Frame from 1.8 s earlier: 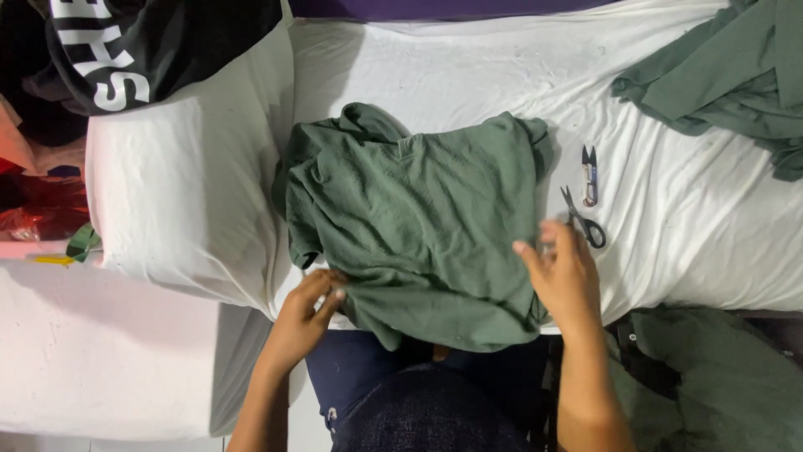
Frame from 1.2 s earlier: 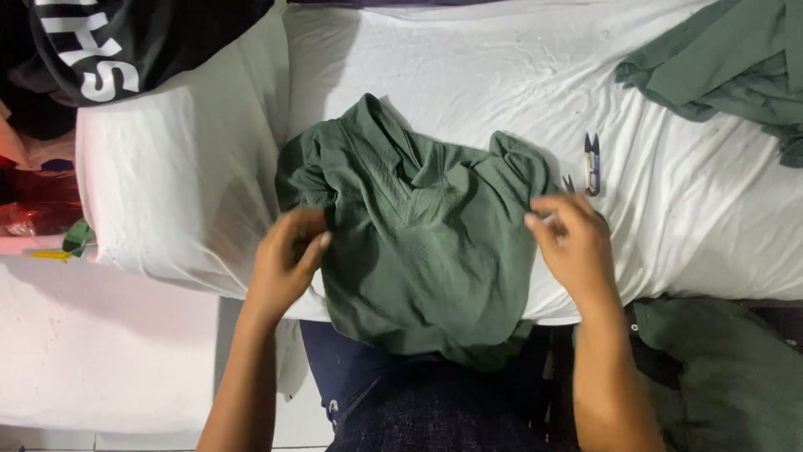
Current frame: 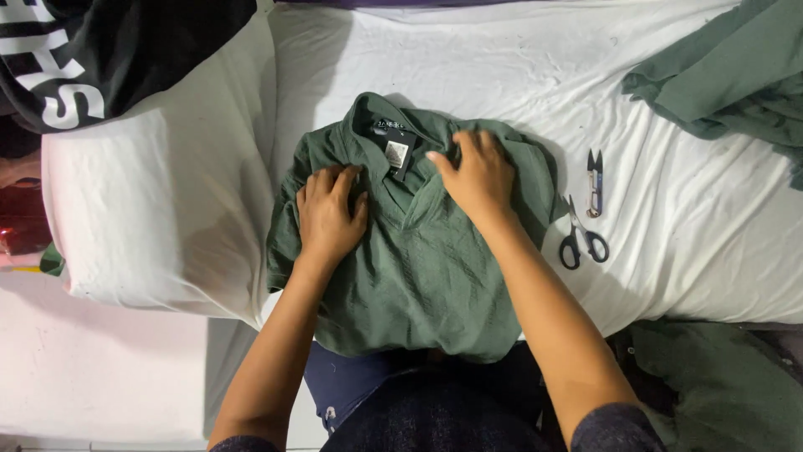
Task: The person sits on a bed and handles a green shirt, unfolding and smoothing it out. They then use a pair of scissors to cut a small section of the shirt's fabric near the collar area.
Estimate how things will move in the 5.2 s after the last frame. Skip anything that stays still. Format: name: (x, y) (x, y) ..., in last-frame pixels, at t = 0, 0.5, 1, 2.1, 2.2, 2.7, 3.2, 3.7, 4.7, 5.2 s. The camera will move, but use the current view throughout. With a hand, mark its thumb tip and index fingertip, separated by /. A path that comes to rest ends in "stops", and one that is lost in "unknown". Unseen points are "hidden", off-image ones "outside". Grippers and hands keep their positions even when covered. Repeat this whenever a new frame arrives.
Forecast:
green collared shirt: (414, 239) (420, 237) (412, 240) (419, 224) (419, 219) (422, 256) (409, 253) (406, 254) (405, 242) (406, 243)
left hand: (363, 198)/(356, 171) (390, 175)/(362, 155) (372, 174)/(365, 161) (329, 72)/(336, 84) (313, 44)/(321, 55) (339, 223)/(348, 202) (363, 239)/(364, 223) (383, 243)/(377, 224) (391, 232)/(395, 240) (391, 231)/(394, 239)
right hand: (432, 157)/(455, 141) (484, 109)/(484, 106) (407, 167)/(437, 145) (512, 73)/(506, 79) (520, 50)/(516, 53) (507, 204)/(502, 212) (436, 236)/(440, 227) (424, 243)/(429, 241) (416, 258)/(410, 265) (419, 260)/(409, 268)

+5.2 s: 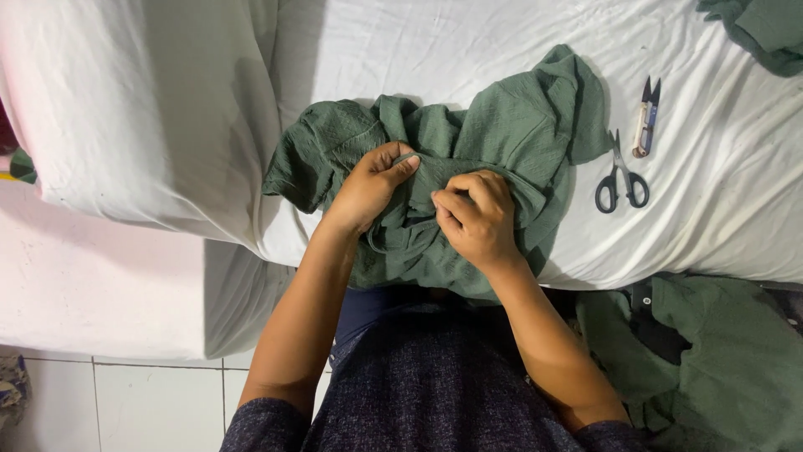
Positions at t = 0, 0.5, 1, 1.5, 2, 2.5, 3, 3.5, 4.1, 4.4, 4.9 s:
green collared shirt: (429, 173) (433, 169) (436, 175) (436, 176) (442, 181) (442, 187) (442, 187) (440, 189) (445, 188) (444, 189) (439, 192)
left hand: (414, 158)/(416, 167) (429, 200)/(423, 171) (417, 230)/(420, 232) (421, 231)/(432, 227) (418, 228)/(428, 228) (398, 221)/(407, 234) (401, 261)/(412, 254) (419, 232)/(407, 199) (457, 228)/(429, 185) (439, 219)/(436, 199) (427, 212)/(430, 208)
right hand: (446, 192)/(435, 200) (451, 197)/(454, 153) (480, 232)/(468, 251) (471, 237)/(466, 252) (486, 215)/(468, 219) (515, 218)/(494, 225) (469, 257)/(474, 230) (588, 219)/(583, 208) (621, 200)/(633, 194) (611, 189)/(630, 192) (611, 200)/(640, 197)

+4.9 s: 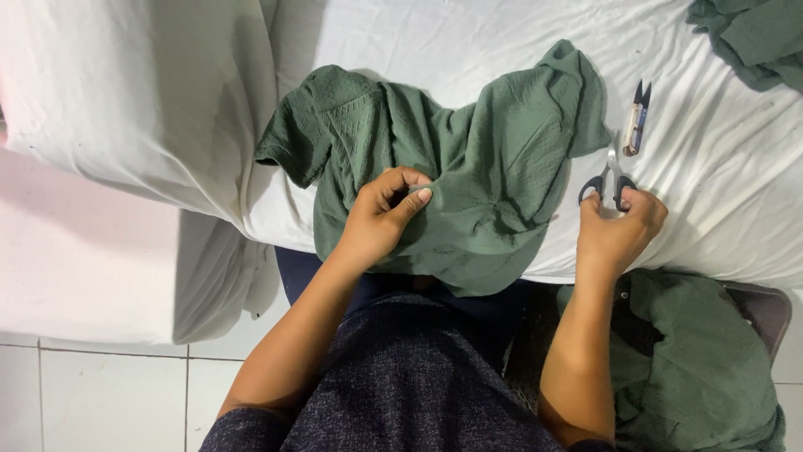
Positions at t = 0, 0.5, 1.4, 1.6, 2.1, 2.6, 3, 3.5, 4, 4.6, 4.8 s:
black-handled scissors: (610, 178) (491, 218) (481, 210) (481, 210) (482, 209) (484, 201) (454, 188) (478, 202) (453, 239) stops
left hand: (427, 192)/(429, 188) (423, 191)/(431, 190) (428, 195)/(437, 201) stops
right hand: (597, 195)/(625, 194) (494, 234)/(519, 212) (495, 228)/(514, 202) (501, 227)/(515, 201) (499, 220)/(512, 203) (468, 224)/(499, 216) (443, 204)/(471, 199) (453, 210)/(481, 209) (449, 253)/(476, 250) stops

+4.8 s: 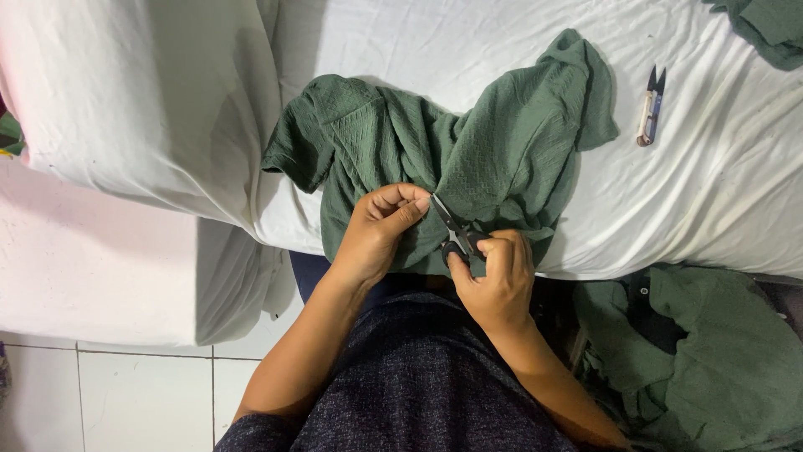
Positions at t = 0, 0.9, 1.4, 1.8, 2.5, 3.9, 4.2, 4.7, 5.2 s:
black-handled scissors: (457, 231) (458, 233) (474, 210) (466, 188) (495, 184) (499, 188) (501, 192) (513, 187) (518, 185)
left hand: (431, 198)/(436, 200) (428, 195)/(433, 198) (429, 192)/(434, 189) (433, 198)/(438, 175) (441, 198)/(436, 169) (417, 210)/(425, 167) (432, 193)/(421, 169) (420, 197)/(416, 163) (417, 197)/(415, 163)
right hand: (456, 245)/(482, 250) (456, 248)/(486, 245) (450, 218)/(490, 220) (450, 207)/(485, 208) (465, 199)/(495, 200) (470, 200)/(504, 208) (472, 201)/(506, 208) (482, 197)/(511, 205) (490, 195)/(516, 203)

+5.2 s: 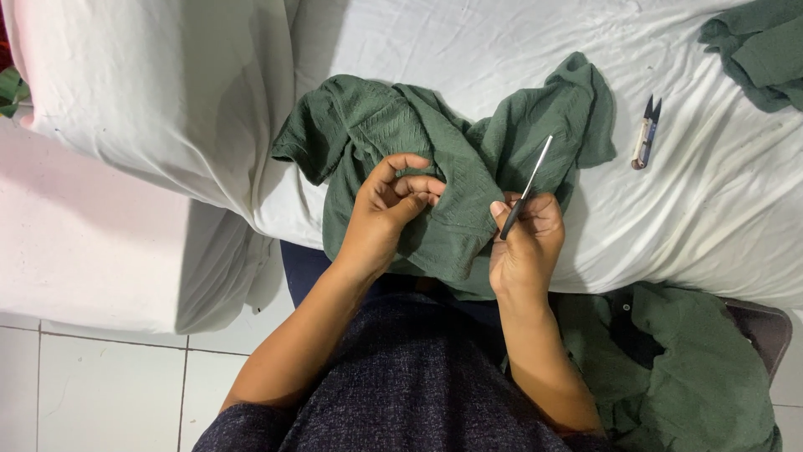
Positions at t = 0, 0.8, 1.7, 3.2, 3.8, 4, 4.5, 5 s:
green collared shirt: (454, 176) (450, 176) (449, 192) (458, 202) (472, 191) (472, 190) (480, 194) (482, 190)
black-handled scissors: (523, 193) (535, 200) (587, 192) (586, 201) (444, 265) (506, 250) (530, 242) (523, 246)
left hand: (427, 196)/(428, 163) (423, 203)/(421, 202) (311, 165)/(302, 135) (289, 228)/(286, 241) (414, 258)/(416, 248) (402, 249)/(406, 224) (389, 231)/(391, 224) (375, 227)/(372, 216)
right hand: (495, 201)/(519, 211) (507, 205)/(519, 210) (551, 194)/(579, 197) (550, 200)/(576, 204) (405, 273)/(436, 257) (458, 254)/(490, 244) (492, 239)/(516, 239) (485, 240)/(512, 238)

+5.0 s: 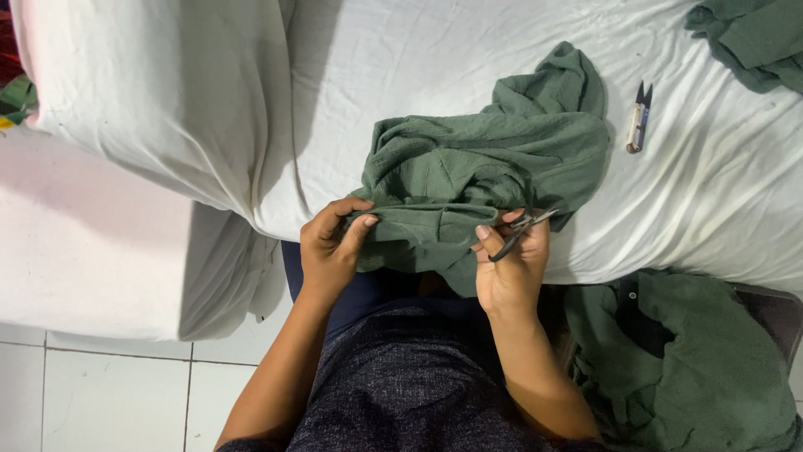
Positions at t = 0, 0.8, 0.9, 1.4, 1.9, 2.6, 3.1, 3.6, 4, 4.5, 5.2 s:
green collared shirt: (477, 176) (478, 169) (476, 172) (471, 179) (471, 181) (470, 199) (435, 178) (436, 134) (438, 141) (447, 133) (445, 135)
black-handled scissors: (521, 230) (494, 235) (500, 235) (526, 220) (542, 217) (524, 135) (570, 159) (558, 141) (576, 187) (587, 176) (539, 227)
left hand: (372, 216)/(368, 206) (419, 213)/(419, 215) (382, 202)/(382, 210) (371, 244)/(359, 213) (385, 218)/(377, 209) (413, 190)/(415, 159) (316, 35)/(311, 17) (330, 123)/(301, 84) (331, 149)/(320, 150) (311, 166)/(309, 139) (343, 220)/(339, 225)
right hand: (482, 227)/(509, 223) (455, 234)/(485, 227) (460, 235)/(491, 228) (483, 221)/(509, 215) (501, 214)/(524, 212) (478, 140)/(524, 121) (565, 182)/(587, 162) (527, 164)/(583, 143) (542, 184)/(576, 174) (548, 170)/(574, 169) (512, 219)/(534, 218)

